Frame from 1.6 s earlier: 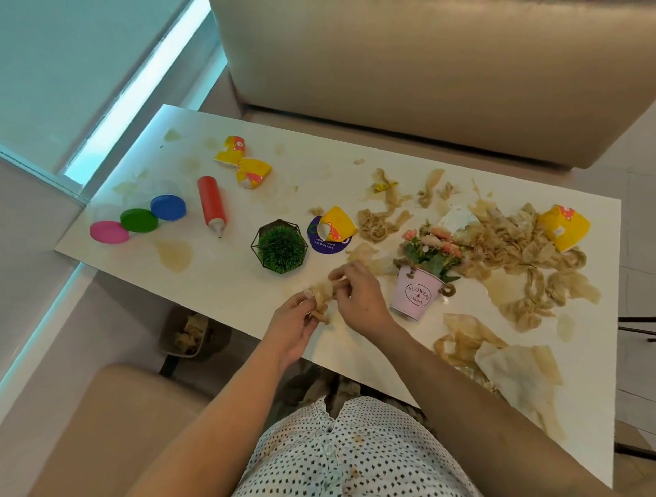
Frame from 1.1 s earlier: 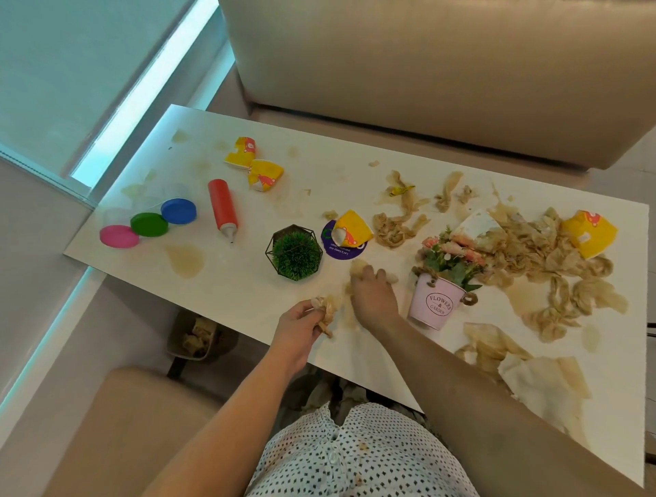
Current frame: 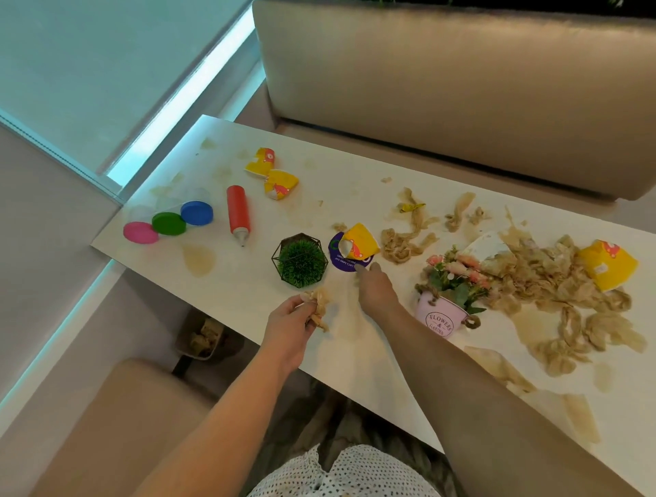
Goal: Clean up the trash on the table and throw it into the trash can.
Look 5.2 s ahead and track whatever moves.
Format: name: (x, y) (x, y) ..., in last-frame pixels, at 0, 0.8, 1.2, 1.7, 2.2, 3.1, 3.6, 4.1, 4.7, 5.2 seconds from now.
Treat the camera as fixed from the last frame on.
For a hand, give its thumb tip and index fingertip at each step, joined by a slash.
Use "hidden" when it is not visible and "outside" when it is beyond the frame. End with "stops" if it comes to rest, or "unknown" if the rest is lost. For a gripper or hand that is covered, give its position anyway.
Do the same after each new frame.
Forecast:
crumpled stained tissue: (318, 306) (297, 303) (209, 315) (114, 312) (97, 329) (181, 334) hidden hidden hidden hidden
small wet tissue piece: (364, 270) (341, 283) (245, 282) (129, 288) (101, 301) (191, 323) hidden hidden hidden hidden
left hand: (314, 305)/(319, 297) (291, 306)/(298, 300) (198, 318)/(207, 309) (108, 316)/(109, 311) (92, 332)/(93, 330) (178, 336)/(184, 336) (139, 323)/(142, 320) (128, 277)/(131, 268) (252, 203)/(251, 189) (250, 155)/(250, 131)
right hand: (367, 288)/(359, 267) (345, 284)/(339, 285) (252, 284)/(245, 282) (145, 290)/(139, 293) (111, 308)/(111, 304) (195, 325)/(194, 315) (154, 307)/(150, 304) (161, 265)/(145, 265) (319, 195)/(319, 180) (272, 176)/(292, 162)

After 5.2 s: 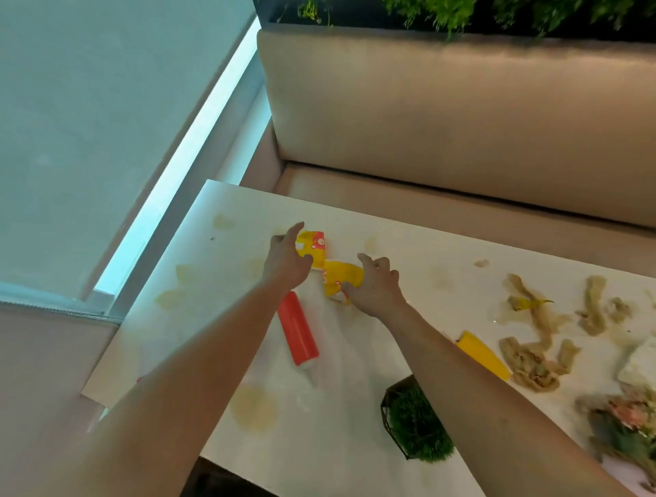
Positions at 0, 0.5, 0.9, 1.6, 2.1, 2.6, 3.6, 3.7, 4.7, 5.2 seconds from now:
flattened yellow paper cup: (312, 248) (314, 268) (330, 266) (299, 397) outside outside (173, 495) (173, 495) hidden hidden
crushed yellow paper cup: (341, 279) (349, 279) (392, 282) (325, 421) outside outside outside outside hidden hidden
squashed yellow paper cup: (482, 356) (482, 356) (482, 356) (482, 356) (482, 356) (482, 356) (482, 356) (482, 356) (464, 356) (416, 308)
left hand: (306, 256)/(300, 222) (302, 250)/(301, 245) (310, 269)/(309, 274) (319, 440)/(286, 433) outside outside outside/(126, 494) outside/(174, 466) (460, 351)/(433, 314) (419, 312)/(422, 322)
right hand: (342, 284)/(360, 256) (341, 298)/(363, 269) (403, 279)/(412, 284) (339, 413)/(325, 415) outside outside outside/(170, 491) (222, 496)/(210, 482) (473, 382)/(482, 336) (459, 333)/(467, 292)

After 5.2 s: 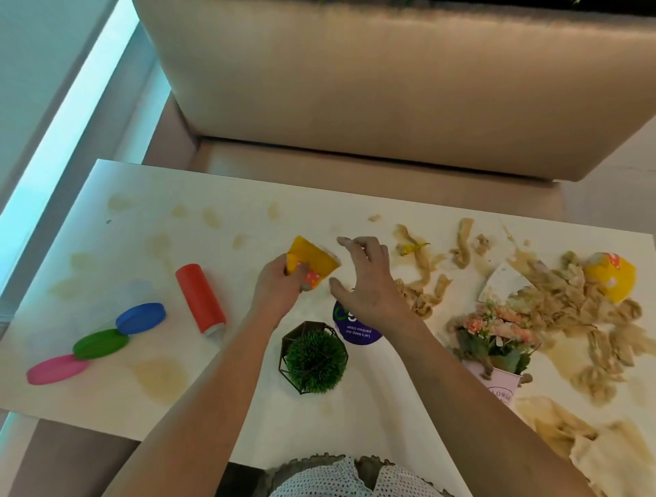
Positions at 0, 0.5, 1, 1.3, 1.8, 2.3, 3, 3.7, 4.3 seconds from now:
squashed yellow paper cup: (311, 262) (266, 292) (313, 263) (353, 264) (352, 277) (365, 287) (229, 361) outside (116, 467)
small brown tissue scrap: (339, 284) (337, 280) (320, 265) hidden hidden hidden hidden hidden hidden
twisted tissue with yellow scrap: (413, 249) (413, 249) (413, 249) (413, 249) (401, 248) (374, 251) (283, 261) outside (109, 440)
brown wet tissue clump: (415, 298) (415, 298) (415, 298) (415, 298) (415, 298) (399, 284) (293, 314) outside (117, 454)
left hand: (304, 264)/(308, 273) (250, 290)/(231, 272) (313, 258)/(311, 248) (352, 267)/(340, 250) (350, 279)/(340, 262) (366, 291)/(355, 273) (208, 380)/(193, 362) outside (94, 485)/(93, 489)
right hand: (333, 277)/(341, 239) (349, 288)/(338, 283) (328, 261)/(316, 253) (400, 249)/(397, 220) (410, 254)/(401, 247) (408, 294)/(397, 288) (283, 286)/(275, 270) outside (106, 449)/(101, 447)

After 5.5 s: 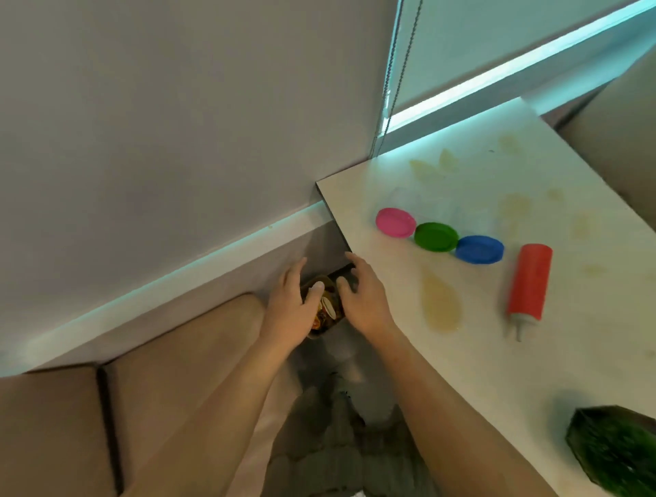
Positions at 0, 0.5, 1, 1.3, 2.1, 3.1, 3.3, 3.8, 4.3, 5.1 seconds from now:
left hand: (320, 280)/(304, 255) outside/(630, 377) outside outside outside outside outside outside outside outside
right hand: (341, 278)/(346, 253) outside outside outside outside outside outside outside outside outside

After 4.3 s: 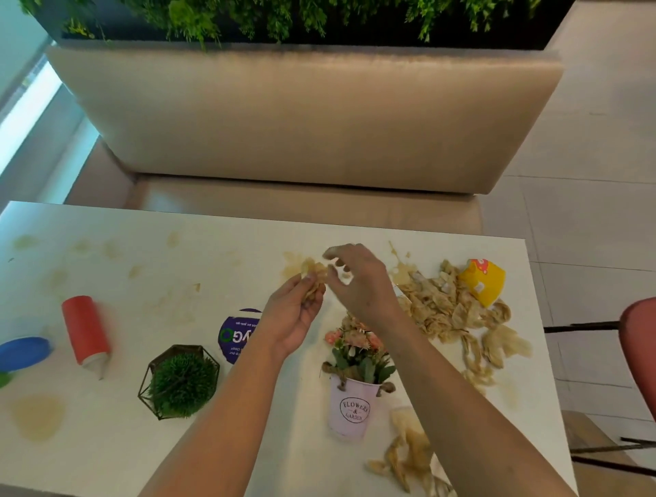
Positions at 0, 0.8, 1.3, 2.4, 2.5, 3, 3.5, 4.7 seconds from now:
short brown tissue piece: (313, 277) (264, 313) (225, 352) outside outside outside hidden hidden
twisted brown tissue strip: (313, 277) (263, 312) (226, 348) outside outside outside hidden hidden
left hand: (313, 277)/(320, 275) (267, 321)/(272, 317) (226, 361)/(231, 350) outside outside outside outside (295, 396)/(275, 358)
right hand: (332, 267)/(327, 256) (326, 278)/(327, 281) (280, 279)/(285, 284) outside outside (40, 489)/(38, 482) outside (323, 372)/(307, 351)

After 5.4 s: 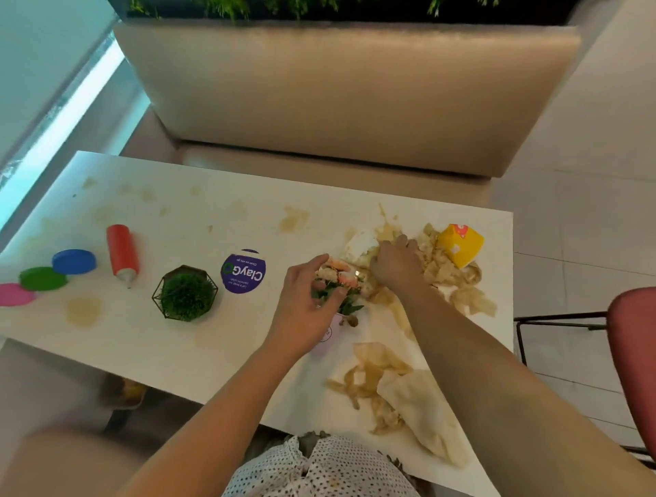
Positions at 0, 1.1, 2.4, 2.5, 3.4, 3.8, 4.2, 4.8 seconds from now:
flattened white paper cup: (362, 245) (364, 226) (301, 328) (299, 329) (314, 326) (333, 329) (340, 331) (272, 293)
soaked brown tissue: (367, 370) (367, 370) (349, 360) (354, 344) (323, 353) (341, 343) (341, 342) (282, 308)
large stained white napkin: (422, 410) (422, 410) (422, 410) (422, 410) (422, 410) (422, 410) (400, 398) (371, 285)
left hand: (338, 287)/(327, 253) (338, 258)/(326, 241) (293, 336)/(295, 324) (290, 338)/(291, 325) (313, 335)/(325, 336) (327, 342)/(337, 333) (328, 337)/(341, 332) (262, 302)/(281, 301)
right hand: (377, 259)/(386, 253) (365, 243)/(380, 241) (359, 367)/(347, 362) (364, 352)/(351, 345) (328, 351)/(315, 347) (401, 386)/(394, 351) (410, 414)/(395, 396) (372, 297)/(371, 278)

